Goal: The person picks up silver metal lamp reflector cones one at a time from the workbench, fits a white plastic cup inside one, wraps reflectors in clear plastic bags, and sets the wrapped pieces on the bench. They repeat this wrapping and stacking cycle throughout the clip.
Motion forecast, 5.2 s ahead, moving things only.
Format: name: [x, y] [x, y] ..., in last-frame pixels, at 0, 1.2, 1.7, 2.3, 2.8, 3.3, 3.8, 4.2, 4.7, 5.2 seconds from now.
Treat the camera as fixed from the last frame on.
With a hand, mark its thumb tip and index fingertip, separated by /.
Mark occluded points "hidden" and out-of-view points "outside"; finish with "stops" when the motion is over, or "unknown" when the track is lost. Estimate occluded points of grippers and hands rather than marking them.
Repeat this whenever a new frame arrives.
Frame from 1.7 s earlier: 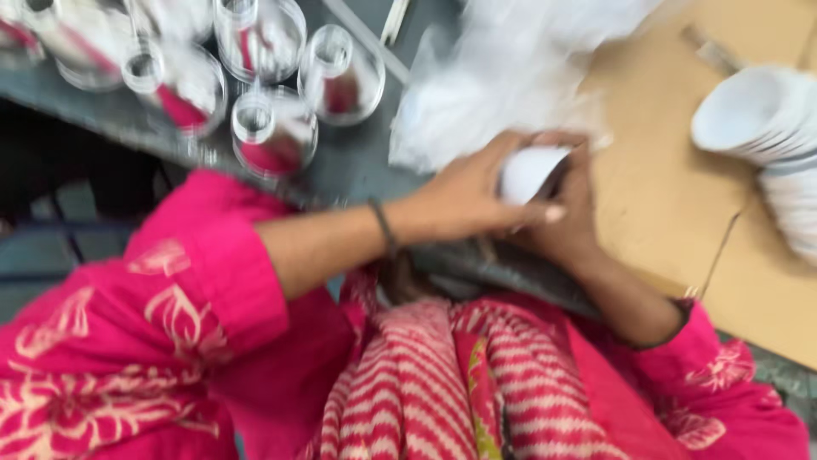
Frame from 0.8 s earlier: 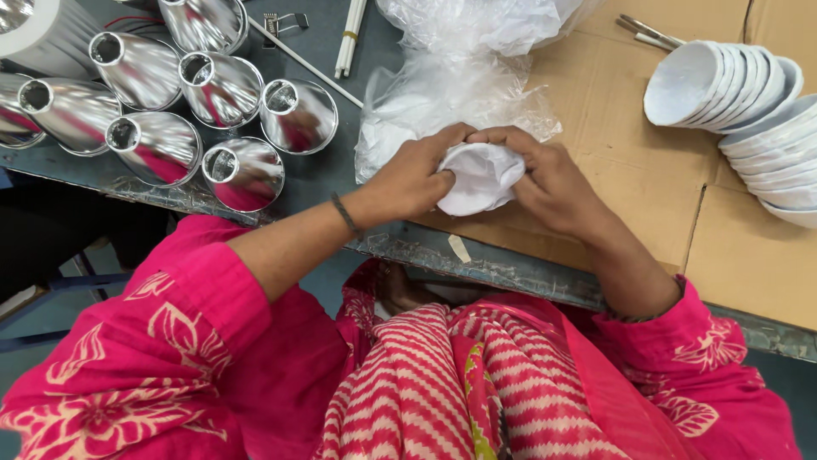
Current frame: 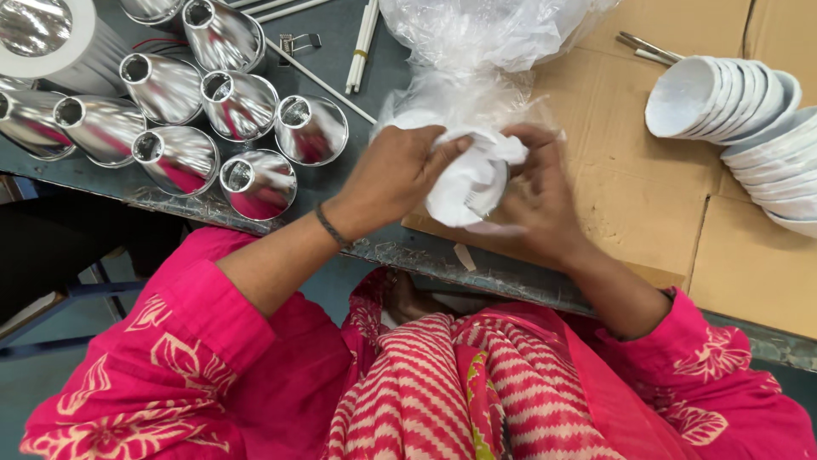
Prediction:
silver reflector cone: hidden [583, 121] [585, 127] [586, 121] [542, 203] [537, 209] stops
small clear plastic bag: hidden hidden hidden hidden hidden [502, 123] [536, 122] [495, 118] [462, 134] [475, 132]
left hand: [467, 146]/[439, 158] [491, 95]/[494, 94] unknown
right hand: [490, 191]/[495, 175] [622, 98]/[621, 133] [605, 115]/[615, 99] [595, 117]/[598, 103] [535, 188]/[521, 158] [525, 149]/[540, 78] [548, 122]/[548, 114] [663, 65]/[625, 48] [448, 103]/[450, 88] [491, 76]/[484, 93]

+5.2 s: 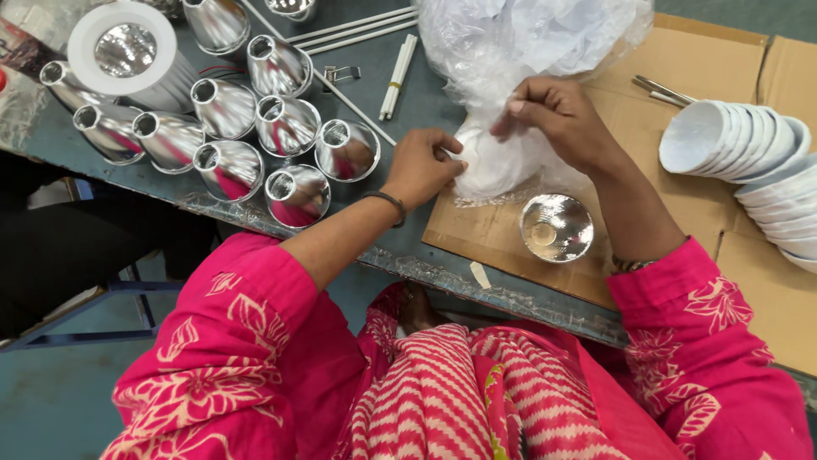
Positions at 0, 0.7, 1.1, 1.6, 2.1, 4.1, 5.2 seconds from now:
silver reflector cone: [555, 227] [555, 227] [555, 227] [555, 227] [555, 227] [555, 227] [538, 208]
small clear plastic bag: [498, 156] [484, 158] [482, 161] [483, 139] [480, 123] [546, 127] [546, 122]
clear round lens: hidden hidden hidden [472, 143] [462, 128] [494, 177] [476, 157]
left hand: [462, 166]/[457, 152] [461, 138]/[456, 142] [479, 200]/[440, 207] [452, 138]/[443, 140] [436, 112]/[433, 122] [510, 194]/[516, 162] [509, 196]/[494, 201]
right hand: [515, 103]/[508, 119] [498, 148]/[492, 85] [490, 182]/[486, 73] [500, 118]/[517, 87] [481, 127]/[480, 119] [591, 46]/[592, 51] [597, 67]/[594, 75]

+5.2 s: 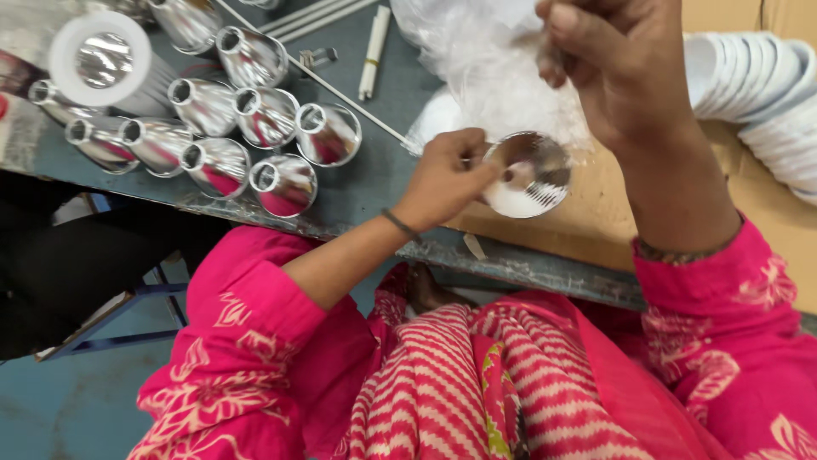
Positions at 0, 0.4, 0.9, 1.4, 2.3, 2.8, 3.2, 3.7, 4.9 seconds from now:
silver reflector cone: [526, 174] [443, 128] [440, 133] [427, 146] [422, 142] [422, 142] [424, 142] [424, 143] [404, 146]
clear round lens: [455, 129] [447, 122] [451, 129] [437, 143] [436, 139] [436, 139] [438, 140] [438, 142] [416, 147]
left hand: [496, 165]/[481, 171] [411, 122]/[426, 108] [411, 117]/[439, 84] [401, 112]/[444, 117] [401, 120]/[434, 109] [401, 122]/[433, 105] [404, 123]/[434, 100] [412, 138]/[431, 87] [411, 171]/[412, 92]
right hand: [561, 17]/[561, 27] [468, 95]/[454, 75] [460, 98]/[447, 67] [448, 144]/[422, 120] [452, 182]/[417, 101] [452, 182]/[408, 113] [454, 184]/[410, 116] [451, 183]/[415, 103] [425, 195]/[419, 135]

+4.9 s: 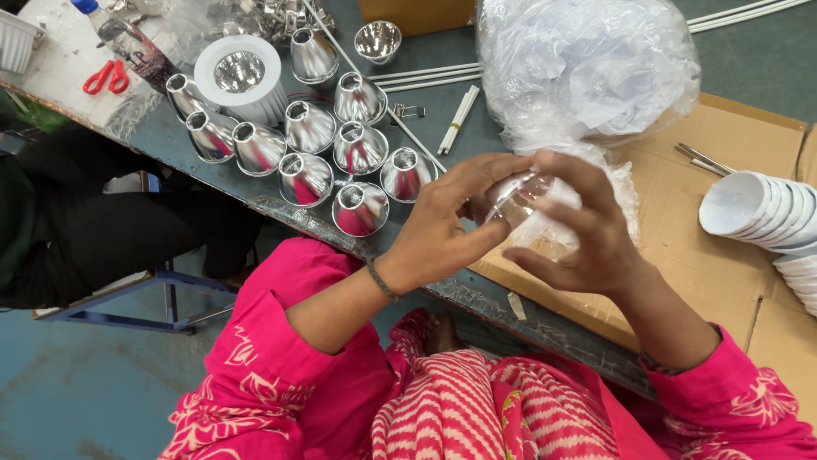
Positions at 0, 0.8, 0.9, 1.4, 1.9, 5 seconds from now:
silver reflector cone: [514, 201] [513, 215] [511, 218] [509, 209] [509, 240] [393, 51]
clear round lens: [520, 204] [537, 231] [534, 234] [536, 214] [536, 235] hidden
left hand: [505, 224]/[527, 159] [541, 238]/[540, 214] [541, 241]/[540, 217] [513, 212]/[503, 180] [533, 241]/[533, 216] [529, 283]/[532, 258]
right hand: [512, 247]/[537, 195] [552, 234]/[555, 211] [552, 233]/[553, 214] [564, 210]/[548, 172] [550, 231]/[548, 210] unknown

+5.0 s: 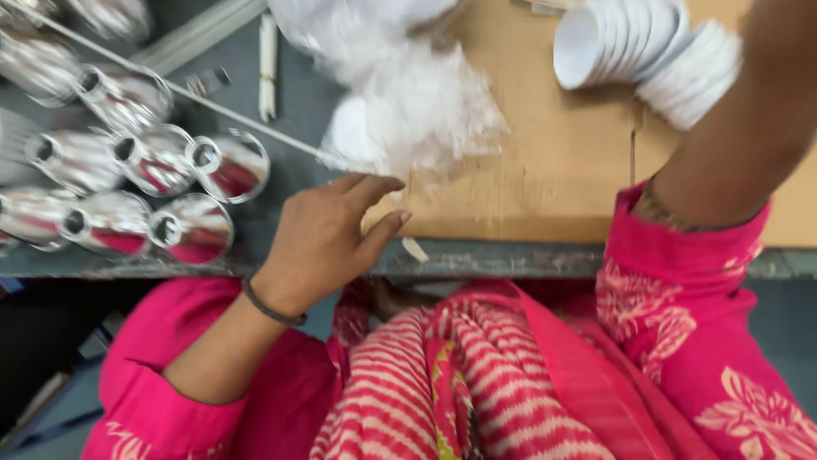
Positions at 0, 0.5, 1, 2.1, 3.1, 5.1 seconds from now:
white paper liner: [577, 47] [577, 47] [468, 40] [312, 165] [302, 166] hidden
left hand: [397, 216]/[393, 187] [417, 248]/[412, 222] [377, 197]/[355, 107] [341, 191]/[312, 117] [239, 155]/[290, 126] unknown

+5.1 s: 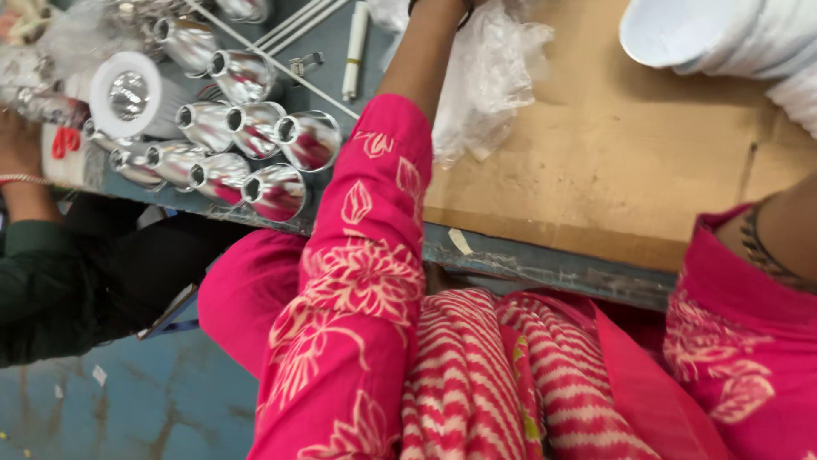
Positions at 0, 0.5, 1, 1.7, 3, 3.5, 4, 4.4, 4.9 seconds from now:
silver reflector cone: hidden hidden [553, 79] [492, 171] [496, 165] stops
small clear plastic bag: hidden hidden hidden hidden [418, 76] [411, 101] [400, 90] [400, 88] [418, 95]
clear round lens: hidden hidden hidden hidden [407, 97] [397, 113] [385, 87] [384, 95] [368, 97]

